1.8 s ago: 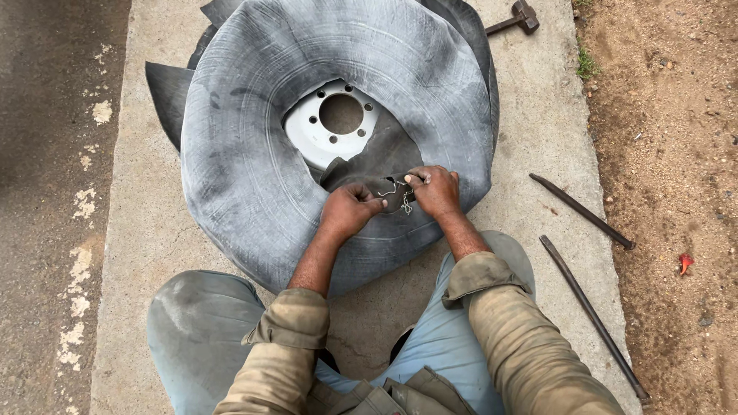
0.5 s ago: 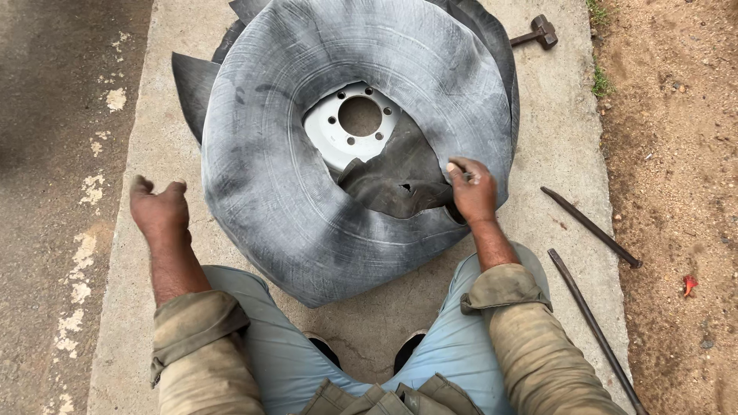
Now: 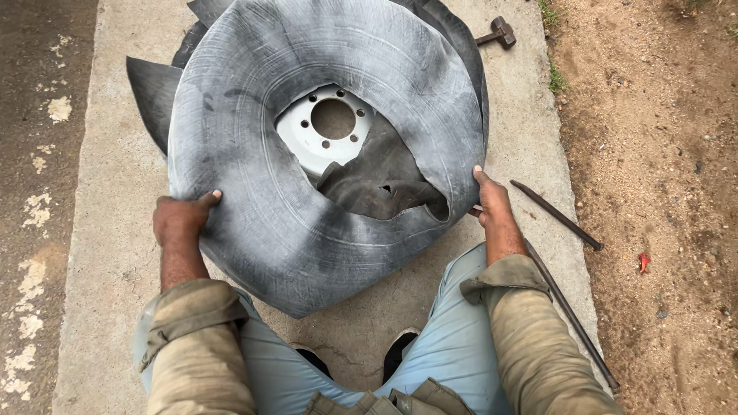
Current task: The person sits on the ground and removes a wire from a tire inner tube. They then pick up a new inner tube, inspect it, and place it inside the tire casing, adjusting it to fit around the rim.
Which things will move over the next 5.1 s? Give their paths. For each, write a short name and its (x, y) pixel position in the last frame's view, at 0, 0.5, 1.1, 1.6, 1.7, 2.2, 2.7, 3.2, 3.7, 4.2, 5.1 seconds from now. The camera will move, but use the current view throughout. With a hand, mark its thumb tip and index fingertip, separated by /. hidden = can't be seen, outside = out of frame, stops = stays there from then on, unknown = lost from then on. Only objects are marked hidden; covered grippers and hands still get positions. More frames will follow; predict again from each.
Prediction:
large dusty grey inner tube: (317, 179) (287, 152) (292, 174) (287, 165) (292, 182) (296, 179) (300, 186) (315, 190) (291, 156) (354, 88) (312, 94)
left hand: (217, 194)/(172, 210) (85, 89)/(79, 90) (174, 201)/(161, 208) (155, 176)/(96, 187) (192, 167)/(120, 162) (417, 196)/(406, 198) (408, 223)/(369, 188) (189, 223)/(191, 248) outside outside (277, 155)/(219, 148)
right hand: (475, 168)/(473, 178) (484, 165)/(473, 177) (459, 161)/(448, 163) (473, 81)/(493, 80) (466, 86)/(491, 84) (460, 110)/(450, 98) (461, 155)/(482, 156) (450, 194)/(457, 202) (686, 11)/(663, 23) outside (456, 106)/(476, 117)

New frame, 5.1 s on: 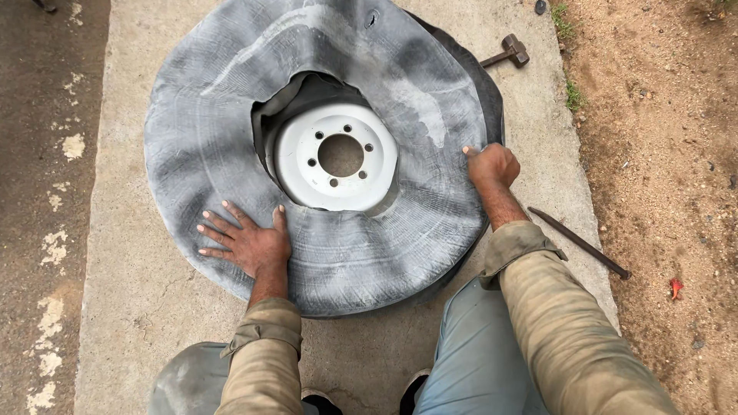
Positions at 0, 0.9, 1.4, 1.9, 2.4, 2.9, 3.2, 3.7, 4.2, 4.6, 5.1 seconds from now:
large dusty grey inner tube: (317, 144) (327, 157) (327, 157) (327, 157) (327, 157) (336, 154) (335, 161) (363, 159) (349, 167) (323, 131) (323, 131)
left hand: (282, 209)/(224, 204) (282, 209)/(227, 205) (282, 210)/(228, 207) (286, 219)/(229, 213) (264, 260)/(196, 265) (242, 265)/(227, 272) (242, 267)/(212, 281) (317, 246)/(319, 219) (246, 277)/(219, 265) (364, 271)/(333, 242) (356, 274)/(315, 222)
right hand: (464, 150)/(485, 160) (404, 206)/(434, 167) (404, 208)/(432, 169) (400, 258)/(424, 209) (399, 257)/(425, 208) (400, 257)/(427, 206) (396, 259)/(421, 209) (399, 260)/(422, 212) (402, 264)/(428, 215) (369, 258)/(398, 222) (370, 266)/(403, 215)

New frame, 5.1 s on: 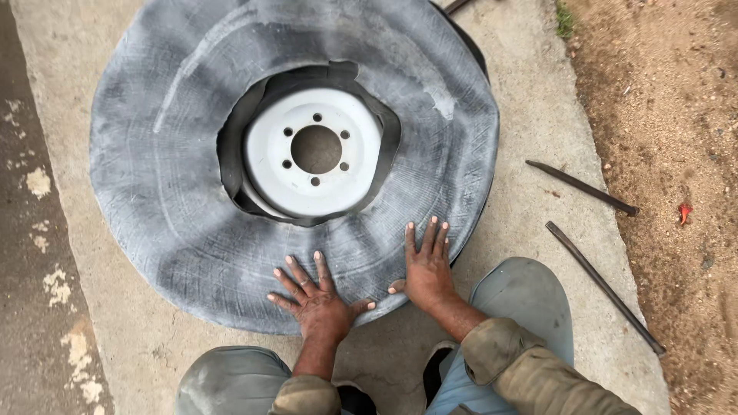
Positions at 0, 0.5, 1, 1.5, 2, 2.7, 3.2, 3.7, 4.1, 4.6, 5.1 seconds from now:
left hand: (373, 303)/(312, 251) (355, 297)/(302, 246) outside outside outside outside outside outside outside outside unknown
right hand: (386, 284)/(411, 218) (373, 280)/(400, 219) outside outside outside outside outside outside unknown

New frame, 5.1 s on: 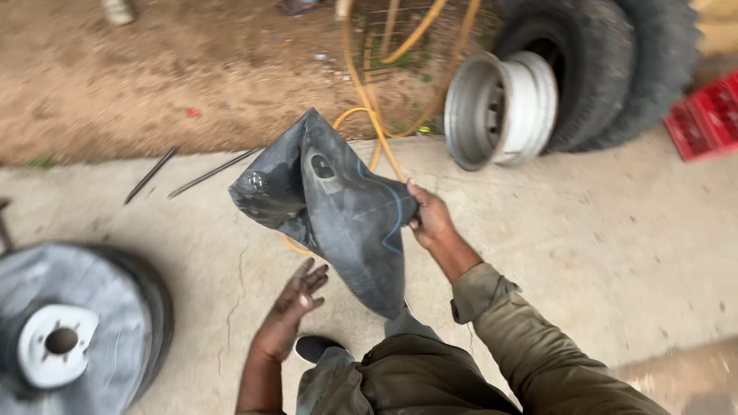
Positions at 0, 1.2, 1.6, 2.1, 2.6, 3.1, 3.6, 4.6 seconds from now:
black inner tube with blue stripe: (334, 207) outside (627, 98) (629, 258) (725, 286) (689, 89) outside outside
left hand: (310, 293)/(310, 262) (429, 181)/(423, 184) (453, 130)/(448, 133) (453, 140)/(441, 141) (460, 146)/(450, 147) (447, 138)/(440, 142) (700, 112)/(711, 99) outside
right hand: (413, 182)/(402, 192) (633, 341)/(607, 333) (571, 105)/(558, 124) (635, 312)/(632, 307) (643, 288)/(631, 281) (711, 143)/(685, 144) outside outside

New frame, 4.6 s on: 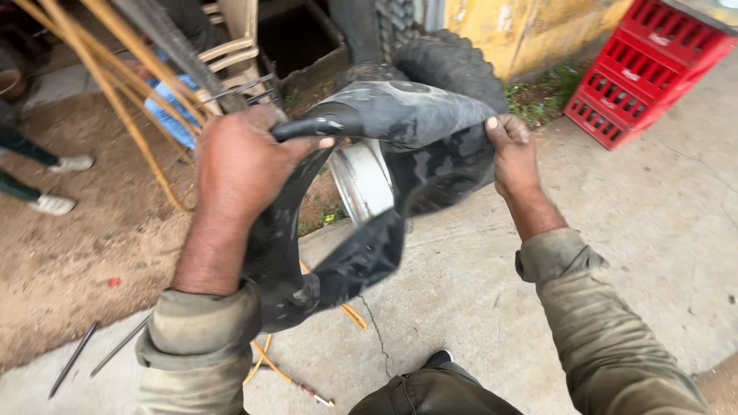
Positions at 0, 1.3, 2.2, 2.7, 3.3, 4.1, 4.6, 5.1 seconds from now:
black inner tube with blue stripe: (369, 173) outside outside outside outside outside outside outside
left hand: (321, 145)/(286, 142) outside unknown
right hand: (485, 125)/(483, 131) outside outside outside outside outside outside outside

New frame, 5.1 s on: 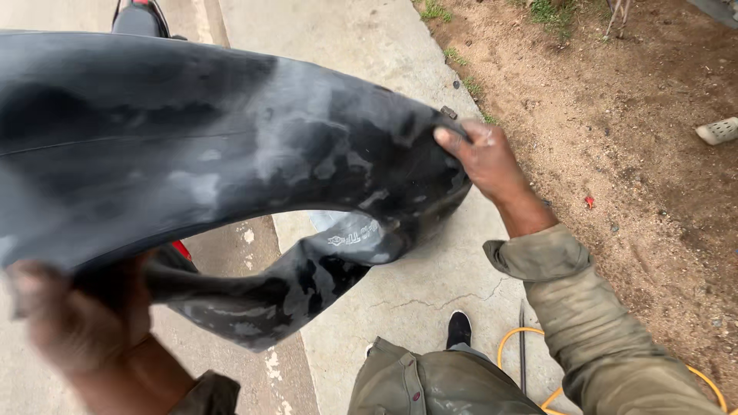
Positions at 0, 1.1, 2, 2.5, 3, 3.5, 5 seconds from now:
black inner tube with blue stripe: (248, 179) (267, 194) (243, 184) (216, 200) (260, 181) (230, 194) (312, 160)
left hand: (86, 251)/(84, 203) (200, 222)/(225, 180) (142, 209)/(152, 158) (255, 181)/(259, 183) (180, 207)/(217, 171) (173, 229)/(179, 192) (243, 151)/(250, 138)
right hand: (435, 136)/(435, 138) (463, 240)/(467, 229) (434, 231)/(447, 216) (444, 161)/(452, 139) (377, 188)/(385, 155) (385, 151)/(386, 92) (426, 106)/(430, 50)

